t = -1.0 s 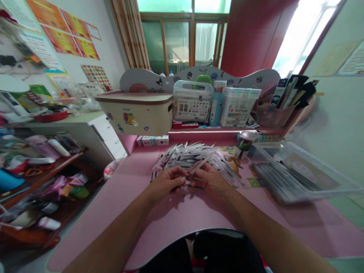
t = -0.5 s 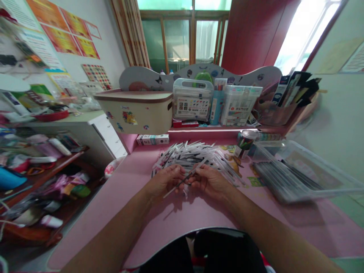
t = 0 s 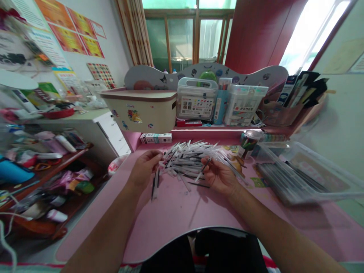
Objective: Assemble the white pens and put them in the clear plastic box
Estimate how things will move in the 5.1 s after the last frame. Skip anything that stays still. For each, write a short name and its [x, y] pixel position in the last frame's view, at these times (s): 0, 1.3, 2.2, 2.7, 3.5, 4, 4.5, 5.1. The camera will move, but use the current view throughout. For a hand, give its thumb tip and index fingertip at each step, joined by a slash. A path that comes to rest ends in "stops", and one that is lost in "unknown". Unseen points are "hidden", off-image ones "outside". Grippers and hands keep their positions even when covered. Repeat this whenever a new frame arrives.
white pen: [201, 172] [204, 171] [209, 158] [212, 157] [205, 164] stops
left hand: [165, 156]/[163, 156] [174, 174]/[178, 175] [187, 176]/[187, 177] [178, 175]/[177, 177] [193, 180]/[195, 180] [191, 174]/[190, 172] [192, 173]/[189, 171] [192, 174]/[191, 173]
right hand: [210, 159]/[209, 158] [210, 158]/[209, 157] [209, 158]/[209, 156] [210, 157]/[211, 156] [199, 169]/[199, 167] stops

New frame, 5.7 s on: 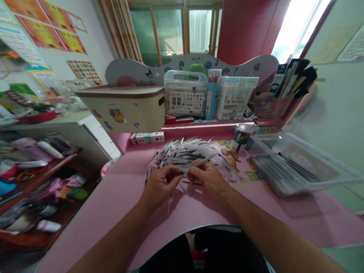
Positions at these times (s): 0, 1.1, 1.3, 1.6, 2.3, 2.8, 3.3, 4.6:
white pen: [197, 165] [196, 164] [197, 164] [196, 164] [197, 164] [195, 165] [196, 165] [191, 159]
left hand: [182, 176]/[182, 175] [180, 172]/[180, 183] [184, 177]/[180, 175] [180, 173]/[180, 181] [182, 177]/[182, 179] [180, 176]/[177, 173] [161, 166]/[161, 168] [169, 183]/[168, 184]

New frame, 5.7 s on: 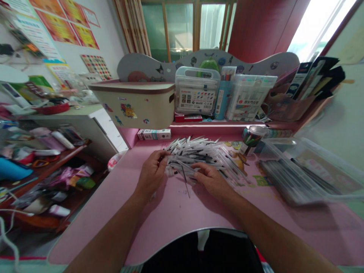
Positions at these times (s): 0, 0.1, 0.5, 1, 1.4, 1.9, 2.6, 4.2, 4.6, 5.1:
white pen: [185, 165] [185, 165] [185, 167] [182, 170] [184, 170] [186, 172] [200, 157] hidden hidden hidden
left hand: [168, 158]/[170, 156] [169, 159]/[170, 156] [173, 161]/[174, 159] [174, 159]/[175, 160] [176, 161]/[175, 163] [177, 163]/[177, 165] [182, 166]/[180, 166] [178, 164]/[175, 162] [177, 164]/[174, 162] [172, 160]/[170, 159]
right hand: [191, 175]/[189, 169] [191, 175]/[189, 169] [191, 176]/[188, 170] [191, 180]/[189, 184] [191, 178]/[195, 185] [192, 178]/[197, 185] [202, 158]/[198, 156] unknown

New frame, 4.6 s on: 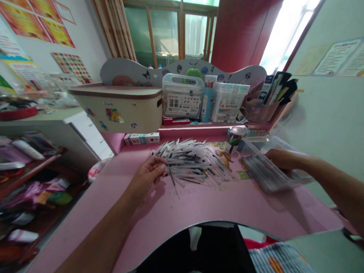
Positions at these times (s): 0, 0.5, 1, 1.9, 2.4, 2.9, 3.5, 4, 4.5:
white pen: hidden hidden hidden [186, 155] [193, 152] [195, 154] [195, 154] [195, 155] [199, 151]
thin pen refill: [173, 180] [173, 180] [173, 180] [166, 192] hidden hidden [175, 178] [198, 197] [183, 189]
left hand: [167, 166]/[164, 164] [162, 163]/[159, 162] [155, 158]/[151, 159] [167, 183]/[169, 185] [170, 191]/[168, 195] [165, 185]/[168, 181] [173, 190]/[177, 180] [189, 203]/[195, 204] [171, 173]/[175, 171]
right hand: [268, 164]/[271, 170] [211, 167]/[211, 171] [183, 183]/[185, 184] [192, 162]/[190, 157] [191, 159]/[190, 156] [190, 159]/[192, 156] [188, 158]/[190, 158] [188, 159]/[190, 158] [195, 155]/[195, 155]

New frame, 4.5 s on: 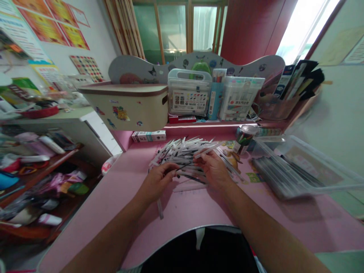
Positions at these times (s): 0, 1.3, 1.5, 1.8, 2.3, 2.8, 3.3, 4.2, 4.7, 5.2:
white pen: [205, 151] [194, 160] [203, 153] [202, 153] [199, 156] [199, 155] [195, 160] stops
left hand: [176, 172]/[180, 170] [173, 162]/[179, 157] [173, 165]/[176, 163] [177, 177]/[181, 177] [179, 175]/[181, 172] [182, 170]/[178, 169] [183, 171]/[181, 168] [184, 172]/[180, 169] [184, 173]/[181, 170] [183, 171]/[182, 172]
right hand: [201, 155]/[201, 155] [188, 166]/[189, 163] [196, 156]/[197, 155] [197, 155]/[199, 154] [197, 156]/[199, 154] [196, 157]/[198, 156] [190, 163]/[190, 161] [190, 163]/[192, 161] stops

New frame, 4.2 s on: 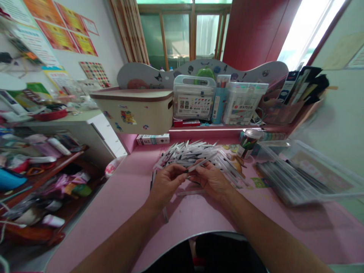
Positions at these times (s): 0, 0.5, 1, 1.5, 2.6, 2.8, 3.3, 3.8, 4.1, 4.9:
left hand: [188, 176]/[185, 173] [188, 176]/[186, 173] [187, 174]/[187, 176] [190, 178]/[186, 174] [189, 177]/[185, 173] [188, 176]/[185, 175] [187, 176]/[183, 173] [185, 174]/[186, 182] [184, 175]/[183, 171] [165, 177]/[160, 182]

